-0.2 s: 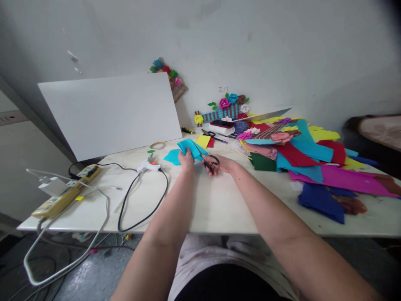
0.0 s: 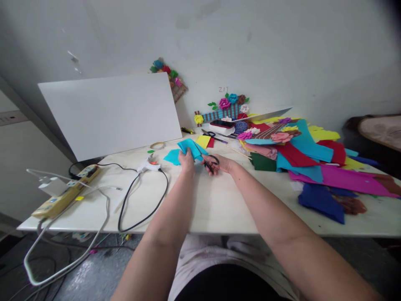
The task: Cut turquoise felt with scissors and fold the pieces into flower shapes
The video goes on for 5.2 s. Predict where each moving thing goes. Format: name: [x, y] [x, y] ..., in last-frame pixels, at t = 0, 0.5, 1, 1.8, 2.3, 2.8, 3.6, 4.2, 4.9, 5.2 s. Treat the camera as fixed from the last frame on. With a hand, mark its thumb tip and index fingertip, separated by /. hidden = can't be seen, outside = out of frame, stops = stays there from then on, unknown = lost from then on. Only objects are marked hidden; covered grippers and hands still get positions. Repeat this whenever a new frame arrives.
right hand: [202, 156]/[202, 165] [202, 155]/[202, 164] [202, 155]/[202, 164] [201, 155]/[202, 165] [203, 154]/[203, 163] [202, 154]/[202, 163] [202, 156]/[203, 162] [203, 156]/[204, 164] [206, 158]/[204, 153] [206, 154]/[206, 160]

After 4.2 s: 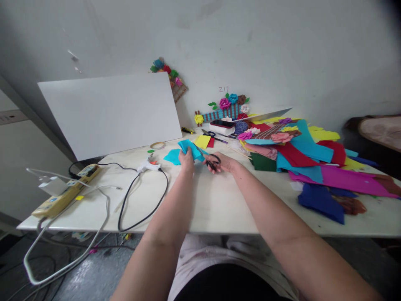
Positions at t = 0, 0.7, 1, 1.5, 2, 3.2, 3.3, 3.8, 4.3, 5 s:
left hand: [189, 147]/[189, 151] [191, 147]/[191, 151] [194, 146]/[193, 151] [196, 146]/[194, 150] [196, 145]/[193, 151] [197, 145]/[194, 150] [196, 145]/[194, 150] [193, 145]/[191, 150] [198, 146]/[195, 150] [198, 145]/[195, 149]
right hand: [203, 156]/[205, 164] [206, 158]/[204, 153] [206, 154]/[206, 160] stops

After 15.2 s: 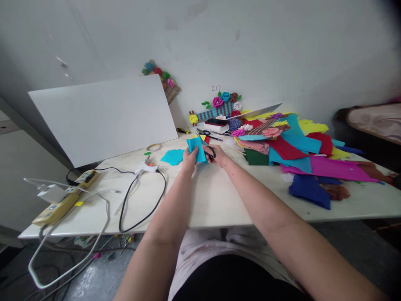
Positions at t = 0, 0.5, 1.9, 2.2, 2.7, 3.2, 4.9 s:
black-handled scissors: [207, 150] [210, 149] [230, 140] [224, 148] [230, 150] [235, 150] [235, 150]
left hand: [198, 146]/[196, 149] [197, 145]/[196, 147] [190, 146]/[189, 147] [192, 146]/[190, 147] [196, 147]/[194, 149] [198, 147]/[196, 150] unknown
right hand: [201, 147]/[206, 154] [204, 144]/[205, 149] [231, 143]/[234, 135] [224, 149]/[227, 148] [233, 150]/[234, 149] [206, 144]/[206, 154] [209, 149]/[211, 152]

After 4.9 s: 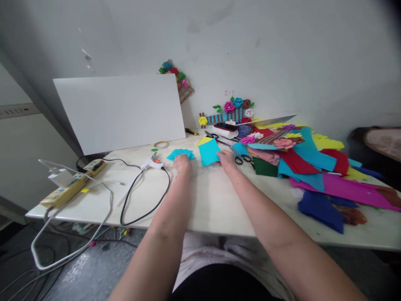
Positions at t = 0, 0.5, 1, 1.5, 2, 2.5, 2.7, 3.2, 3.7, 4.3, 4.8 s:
turquoise felt sheet: [209, 152] [215, 146] [227, 139] [215, 145] [214, 145] [212, 147] [212, 147] [213, 148] [212, 149] stops
right hand: [217, 152]/[218, 155] [223, 148]/[224, 151] [234, 143]/[237, 146] [224, 146]/[225, 146] [220, 147]/[223, 149] [220, 148]/[223, 150] [220, 148]/[223, 150] [219, 149]/[222, 149] [218, 149]/[220, 149] [216, 150]/[220, 152] [216, 151]/[219, 154]

